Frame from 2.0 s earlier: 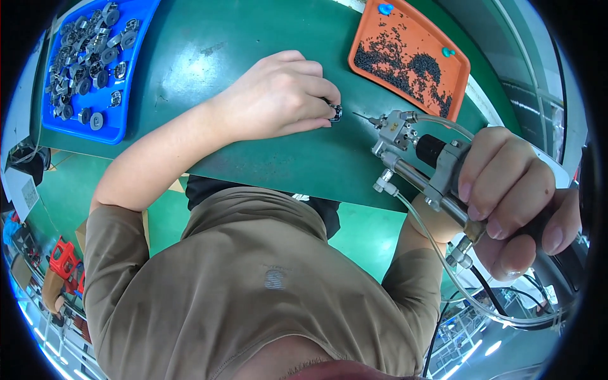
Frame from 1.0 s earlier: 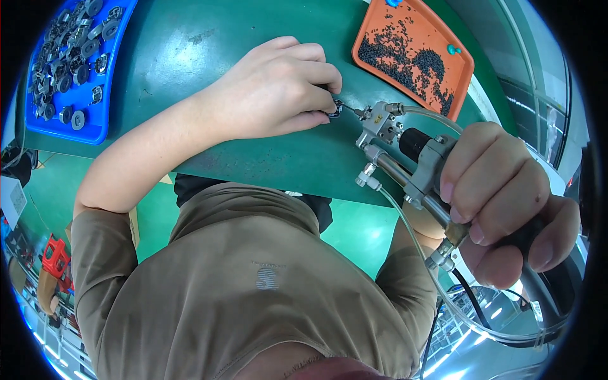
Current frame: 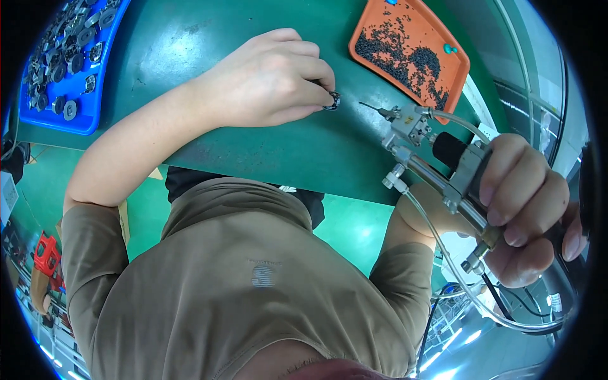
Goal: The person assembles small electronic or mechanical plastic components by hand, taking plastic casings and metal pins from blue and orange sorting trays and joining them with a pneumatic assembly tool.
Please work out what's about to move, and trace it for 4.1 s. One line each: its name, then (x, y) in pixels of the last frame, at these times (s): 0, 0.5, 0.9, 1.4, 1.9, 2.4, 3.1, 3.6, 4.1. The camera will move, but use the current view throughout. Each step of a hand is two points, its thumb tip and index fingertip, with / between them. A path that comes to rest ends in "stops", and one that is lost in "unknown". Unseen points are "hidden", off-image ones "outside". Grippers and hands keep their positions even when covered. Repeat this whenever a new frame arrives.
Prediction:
pneumatic screwdriver: (489, 182) (457, 187) (446, 187) (446, 178) (480, 214) (476, 216) (476, 211) (476, 215) (477, 222)
grey round casing with metal insert: (332, 100) (332, 100) (332, 102) (330, 104) (53, 70) hidden hidden hidden hidden
left hand: (309, 106)/(322, 100) (310, 107)/(322, 100) (313, 109)/(321, 102) (312, 117)/(316, 110) (67, 52)/(64, 44) unknown
right hand: (539, 279)/(567, 256) (495, 303)/(540, 279) (482, 303)/(532, 282) (446, 238)/(508, 216) (510, 301)/(549, 275) (496, 289)/(539, 271) (501, 292)/(542, 260) (488, 296)/(538, 270) (479, 299)/(537, 284)

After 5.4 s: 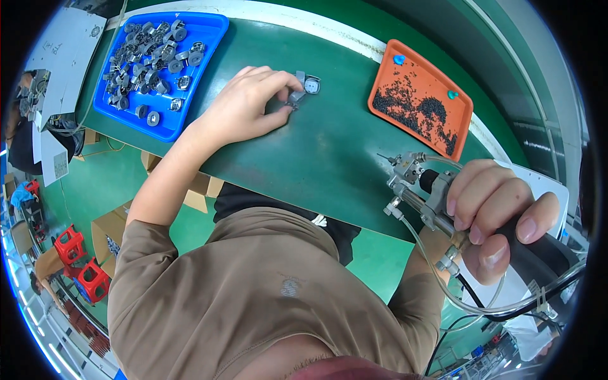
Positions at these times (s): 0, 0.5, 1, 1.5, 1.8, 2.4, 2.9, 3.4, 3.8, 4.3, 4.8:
pneumatic screwdriver: (473, 211) (486, 202) (440, 191) stops
grey plastic casing: (296, 97) (300, 95) (302, 93) (266, 76) (258, 102) (285, 167) (292, 157) (291, 157) (290, 155) (284, 153) (284, 153)
grey plastic casing: (300, 78) (300, 78) (300, 78) (300, 78) (300, 78) (300, 78) (300, 78) (300, 78) (300, 78) (300, 78) (285, 67)
two-prong metal pin piece: hidden (250, 116) (244, 114) (239, 112) (239, 112) (239, 112) (239, 112) (239, 112) (239, 112) (268, 106) (298, 104)
two-prong metal pin piece: (294, 105) (293, 105) (285, 100) (277, 95) (301, 106) (315, 148) (299, 154) (299, 157) (297, 155) hidden hidden
left hand: (282, 113)/(295, 89) (246, 121)/(265, 93) (304, 102)/(296, 89) (272, 82)/(274, 68) (263, 108)/(268, 96) (282, 179)/(289, 158) (289, 166)/(290, 150) (288, 166)/(291, 150) (286, 164)/(290, 147) (253, 110)/(263, 97) (292, 73)/(287, 62)
right hand: (486, 260)/(524, 230) (512, 239)/(571, 159) (264, 187)/(262, 185) (280, 113)/(278, 95) (299, 122)/(298, 108) (320, 155)/(320, 147) (306, 158)/(305, 151) (304, 170)/(305, 160) (306, 155)/(304, 145) (285, 114)/(282, 96) (302, 99)/(290, 76)

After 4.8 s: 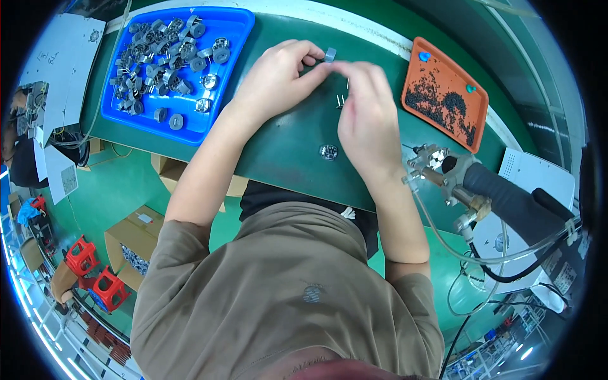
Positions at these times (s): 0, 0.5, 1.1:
grey plastic casing: (320, 64) (292, 59) (270, 90)
left hand: (327, 70)/(319, 58) (292, 63)/(295, 50) (273, 111)/(274, 95)
right hand: (343, 98)/(332, 74) (330, 61)/(322, 50) (302, 98)/(286, 80)

